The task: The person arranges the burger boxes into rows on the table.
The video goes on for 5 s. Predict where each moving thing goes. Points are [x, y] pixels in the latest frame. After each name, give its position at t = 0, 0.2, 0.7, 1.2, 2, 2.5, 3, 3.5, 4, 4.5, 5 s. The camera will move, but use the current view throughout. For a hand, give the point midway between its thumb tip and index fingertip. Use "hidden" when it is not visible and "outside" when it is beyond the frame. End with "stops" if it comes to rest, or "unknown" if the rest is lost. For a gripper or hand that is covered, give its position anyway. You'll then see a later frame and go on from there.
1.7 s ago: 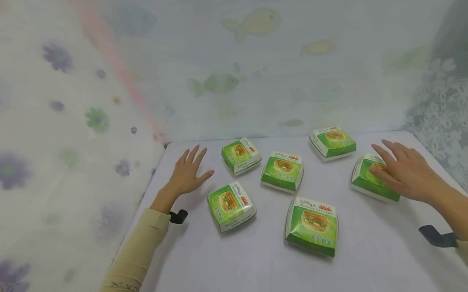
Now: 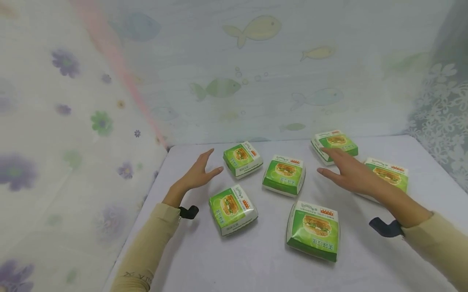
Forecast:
left hand: [216, 159] [217, 158] [222, 155] [224, 152] [225, 150] [226, 154] [227, 151] [224, 151] [224, 162] [227, 156] [222, 156]
right hand: [316, 160] [310, 158] [298, 155] [281, 151] [260, 151] [254, 152] [252, 158] [252, 151] [247, 151] [249, 157] [252, 154]

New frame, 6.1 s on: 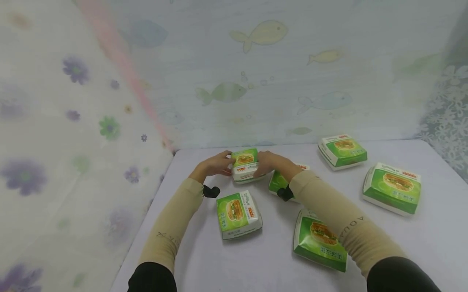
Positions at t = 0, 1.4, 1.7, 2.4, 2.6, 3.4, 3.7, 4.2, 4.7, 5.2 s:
green and white burger box: [246, 165] [243, 164] [241, 164] [237, 155] stops
left hand: [233, 156] [229, 163] [227, 162] [223, 153] [222, 153] [218, 157] [216, 163] [215, 175] [218, 194] [223, 203]
right hand: [254, 168] [251, 174] [249, 172] [247, 163] [247, 163] [248, 166] [246, 165] [250, 171] [249, 190] [246, 197]

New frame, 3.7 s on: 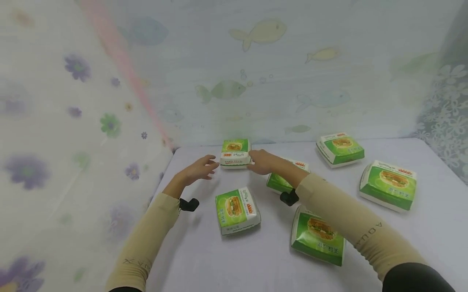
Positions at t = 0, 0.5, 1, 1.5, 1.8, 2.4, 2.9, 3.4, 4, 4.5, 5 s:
green and white burger box: [238, 211] [238, 211] [238, 211] [237, 211] [235, 209] [233, 209] [235, 208] [236, 208] [235, 206] [234, 203] [227, 195]
left hand: [215, 161] [214, 172] [218, 191] [223, 200] [223, 196] [220, 196] [220, 198] [218, 195] [221, 192] [220, 187] [214, 180]
right hand: [245, 163] [249, 168] [248, 187] [245, 194] [247, 200] [247, 197] [250, 204] [250, 200] [249, 208] [246, 206] [239, 196]

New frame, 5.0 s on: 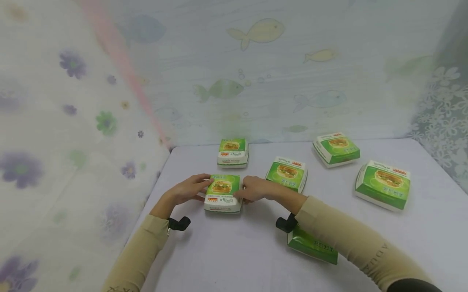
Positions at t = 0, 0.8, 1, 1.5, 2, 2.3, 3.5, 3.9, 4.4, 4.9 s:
left hand: [211, 179] [207, 174] [208, 172] [229, 167] [257, 166] [266, 169] stops
right hand: [236, 195] [242, 193] [245, 188] [269, 177] [297, 167] [302, 163] [301, 173] [302, 168] [302, 175] [301, 163]

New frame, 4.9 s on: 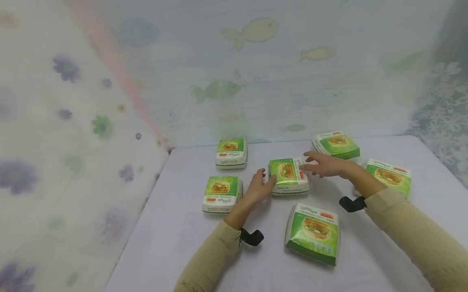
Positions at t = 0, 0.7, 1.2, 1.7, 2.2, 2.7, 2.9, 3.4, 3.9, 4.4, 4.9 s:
green and white burger box: [289, 176] [291, 176] [290, 175] [291, 173] [289, 172] [290, 171] [290, 171] [290, 152] [283, 151] stops
left hand: [267, 171] [270, 170] [270, 171] [271, 165] [274, 167] [273, 169] [274, 170] [275, 152] [269, 149] stops
right hand: [299, 162] [302, 171] [298, 167] [301, 177] [299, 183] [302, 184] [302, 183] [300, 169] [294, 163] stops

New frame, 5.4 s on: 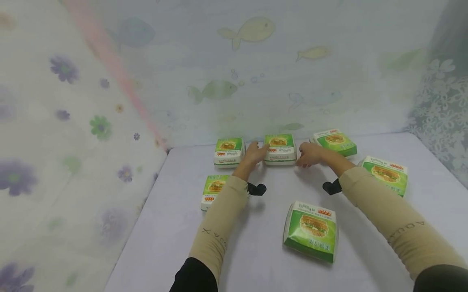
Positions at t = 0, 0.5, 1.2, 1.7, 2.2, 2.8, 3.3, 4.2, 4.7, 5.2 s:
green and white burger box: [311, 231] [311, 231] [311, 231] [304, 222] [303, 219] [304, 218] [303, 216] [300, 213] [298, 211] [298, 209]
left hand: [260, 143] [257, 138] [276, 166] [280, 201] [283, 204] [280, 201] [282, 198] [278, 205] [274, 198] [275, 196]
right hand: [296, 161] [299, 159] [307, 184] [312, 204] [315, 210] [312, 209] [311, 209] [308, 195] [313, 206] [311, 206]

